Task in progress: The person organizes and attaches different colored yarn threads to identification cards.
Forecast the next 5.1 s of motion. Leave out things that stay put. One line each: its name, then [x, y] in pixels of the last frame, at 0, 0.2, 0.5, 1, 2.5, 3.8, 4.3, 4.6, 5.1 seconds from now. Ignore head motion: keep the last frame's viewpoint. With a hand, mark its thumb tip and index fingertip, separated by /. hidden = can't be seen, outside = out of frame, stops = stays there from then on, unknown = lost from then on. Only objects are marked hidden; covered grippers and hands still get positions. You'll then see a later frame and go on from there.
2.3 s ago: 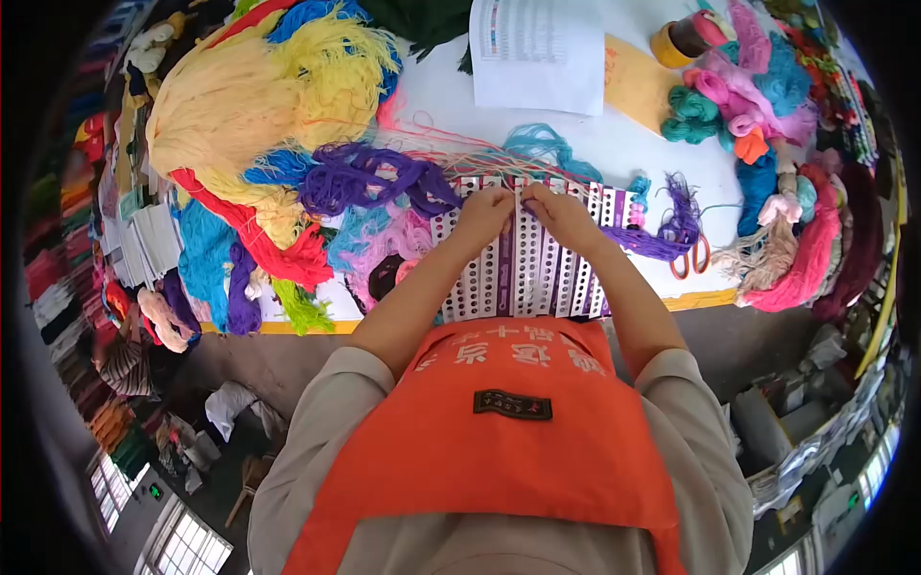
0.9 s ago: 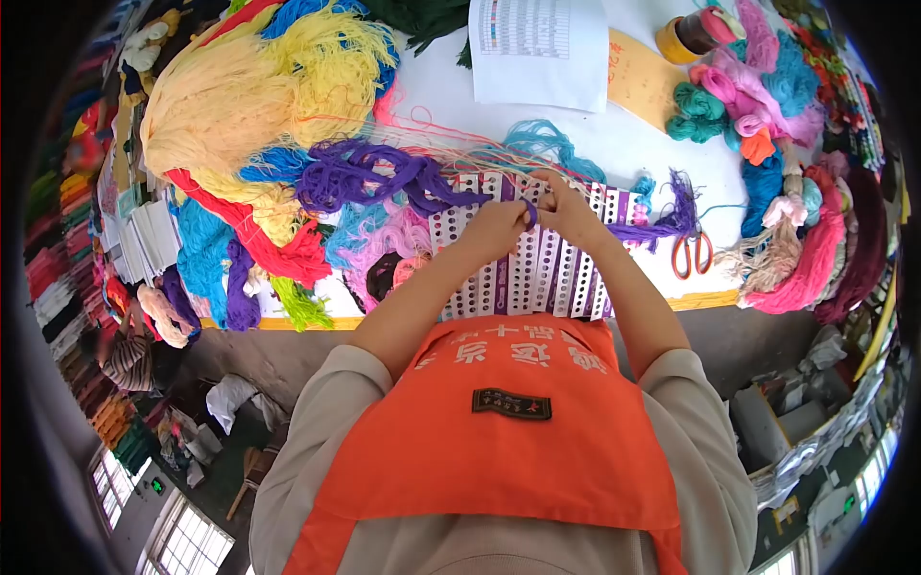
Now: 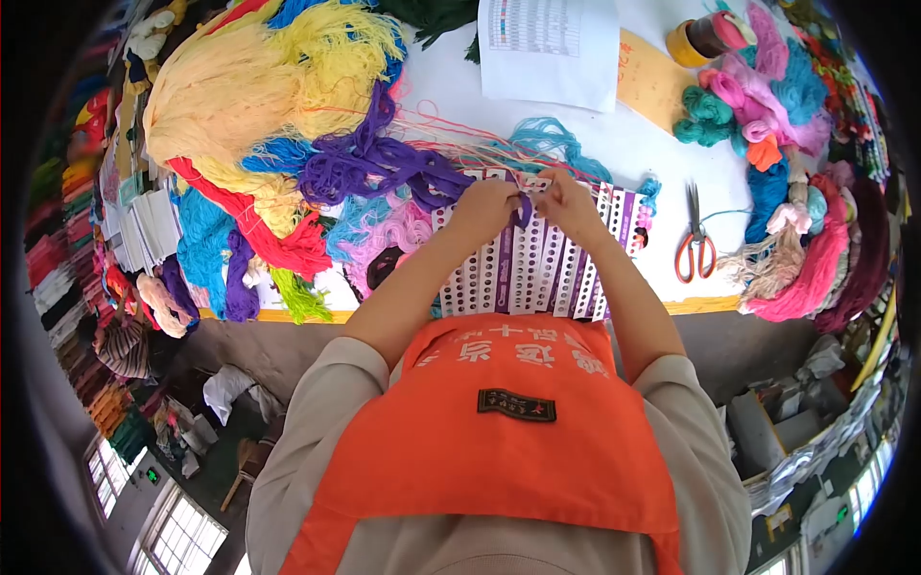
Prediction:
purple yarn skein: [240, 279] [240, 279] [240, 279] [240, 279] [330, 244] [437, 322] [491, 318] [493, 321] [467, 281]
purple yarn hank: hidden hidden hidden hidden [279, 233] [308, 284] stops
bunch of purple yarn strands: [515, 206] [489, 197] [447, 192] [456, 188] stops
left hand: [518, 199]/[512, 198] [499, 200]/[489, 199] [409, 183]/[399, 186] [328, 268]/[316, 252] [238, 418]/[226, 385] [344, 441]/[331, 414] [457, 431]/[467, 423] [476, 460]/[488, 448] [445, 553]/[448, 538]
right hand: [535, 195]/[543, 181] [545, 177]/[545, 186] [541, 177]/[542, 184] [525, 184]/[535, 170] [265, 393]/[260, 369] [370, 428]/[364, 421] [480, 461]/[484, 453] [521, 488]/[528, 476] [534, 499]/[539, 496]

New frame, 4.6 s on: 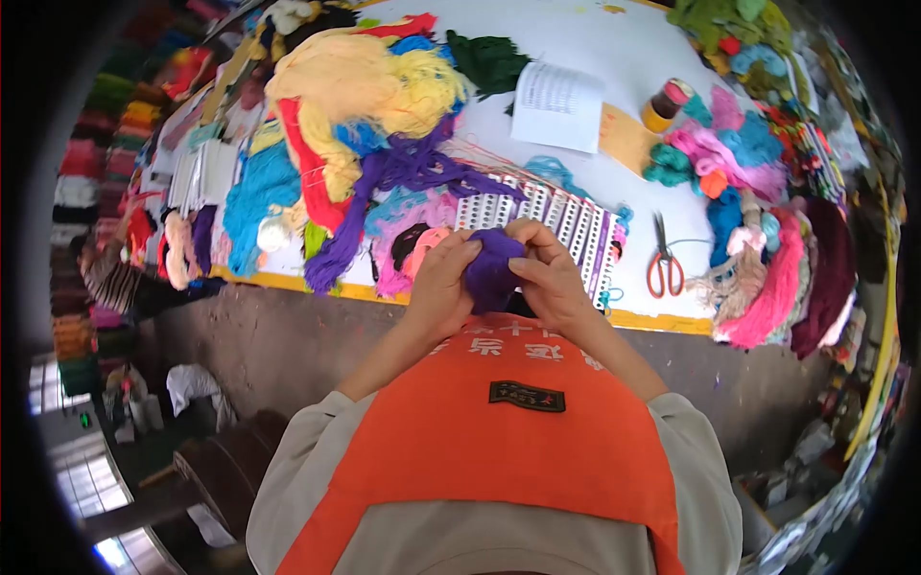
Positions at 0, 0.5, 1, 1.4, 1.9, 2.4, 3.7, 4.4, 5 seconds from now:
purple yarn skein: [492, 264] [488, 213] [517, 177] [509, 178] [395, 70] [258, 150] [414, 183] [433, 164] [431, 156]
red-handled scissors: [663, 260] [663, 260] [663, 260] [663, 260] [663, 260] [667, 250] [661, 241] stops
left hand: [477, 246]/[488, 237] [456, 204]/[467, 178] [432, 138]/[428, 114] [520, 140]/[517, 130] [273, 23]/[291, 43] [194, 99]/[234, 62] [413, 137]/[457, 148] [436, 124]/[482, 137] [459, 145]/[467, 145]
right hand: [512, 265]/[519, 245] [526, 216]/[529, 199] [558, 171]/[534, 150] [533, 161]/[509, 135] [578, 185]/[576, 182] [666, 269]/[673, 261] [458, 163]/[455, 166] [468, 156]/[468, 161] [480, 148]/[474, 149]

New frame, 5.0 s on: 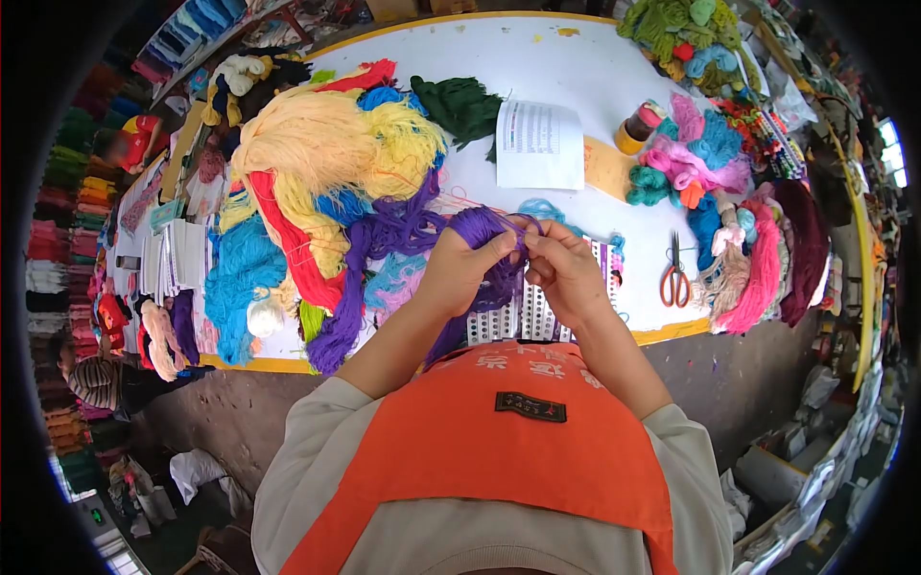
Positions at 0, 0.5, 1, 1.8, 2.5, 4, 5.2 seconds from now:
purple yarn skein: [486, 250] [488, 254] [488, 255] [497, 258] [504, 260] stops
left hand: [513, 235]/[517, 232] [494, 219]/[522, 226] [514, 240]/[522, 234] [513, 232]/[529, 230] [489, 213]/[530, 218] [519, 241]/[534, 234] [519, 234]/[541, 231]

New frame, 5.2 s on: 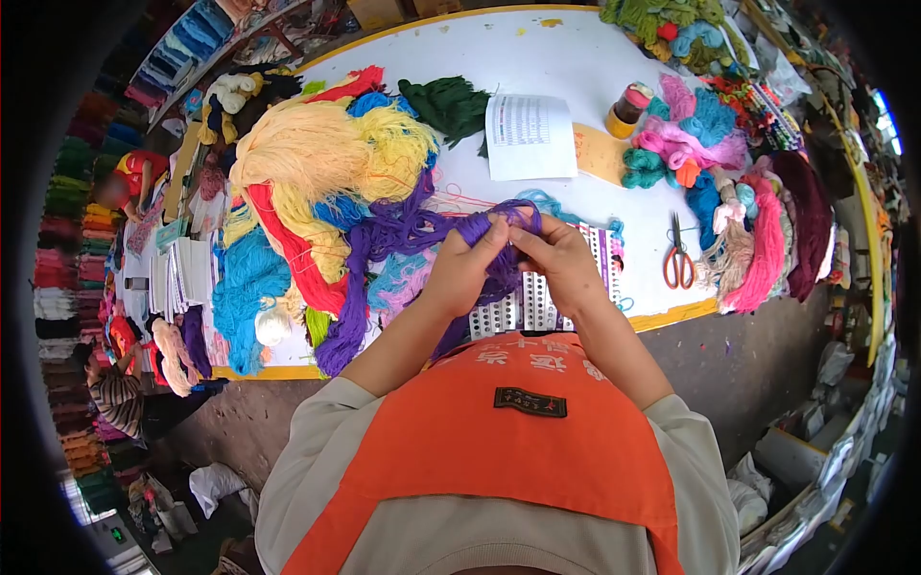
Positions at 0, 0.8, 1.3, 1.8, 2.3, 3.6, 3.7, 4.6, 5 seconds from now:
purple yarn skein: [492, 247] [358, 250] [311, 266] [490, 260] [472, 264] [489, 228] [492, 224] [494, 215] [506, 221]
bunch of purple yarn strands: hidden [611, 266] [643, 291] [573, 264] [608, 283] [632, 283] [632, 281] [627, 276] [541, 264]
left hand: [499, 218]/[523, 214] [222, 220]/[223, 225] [182, 248]/[192, 230] [553, 275]/[563, 243] [448, 233]/[467, 239] [538, 231]/[539, 237] [542, 231]/[543, 236] [535, 220]/[530, 228] [547, 231]/[546, 238]
right hand: [514, 232]/[507, 223] [693, 268]/[697, 274] [738, 274]/[732, 273] [571, 243]/[559, 272] [672, 247]/[665, 248] [551, 232]/[547, 229] stops

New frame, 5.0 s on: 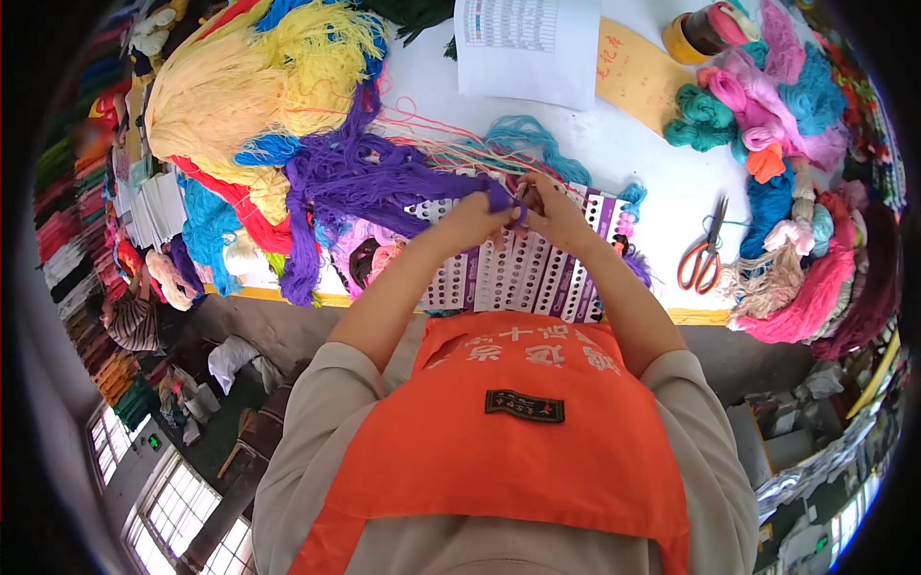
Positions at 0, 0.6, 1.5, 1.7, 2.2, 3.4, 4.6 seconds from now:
purple yarn skein: [453, 188] [367, 177] [371, 198] [371, 245] [295, 355] [305, 426] [310, 417]
bunch of purple yarn strands: [521, 213] [468, 192] [452, 180] [451, 148] [451, 148] hidden hidden
left hand: [513, 212]/[512, 219] [424, 167]/[434, 161] [374, 180]/[403, 181] [417, 266]/[440, 228] [237, 326]/[277, 296] [296, 437]/[318, 420] [301, 429]/[321, 414]
right hand: [517, 213]/[523, 184] [513, 214]/[525, 184] [524, 190]/[528, 185] [497, 221]/[503, 184] [374, 345]/[371, 325] [329, 436]/[330, 424] [346, 427]/[345, 417]

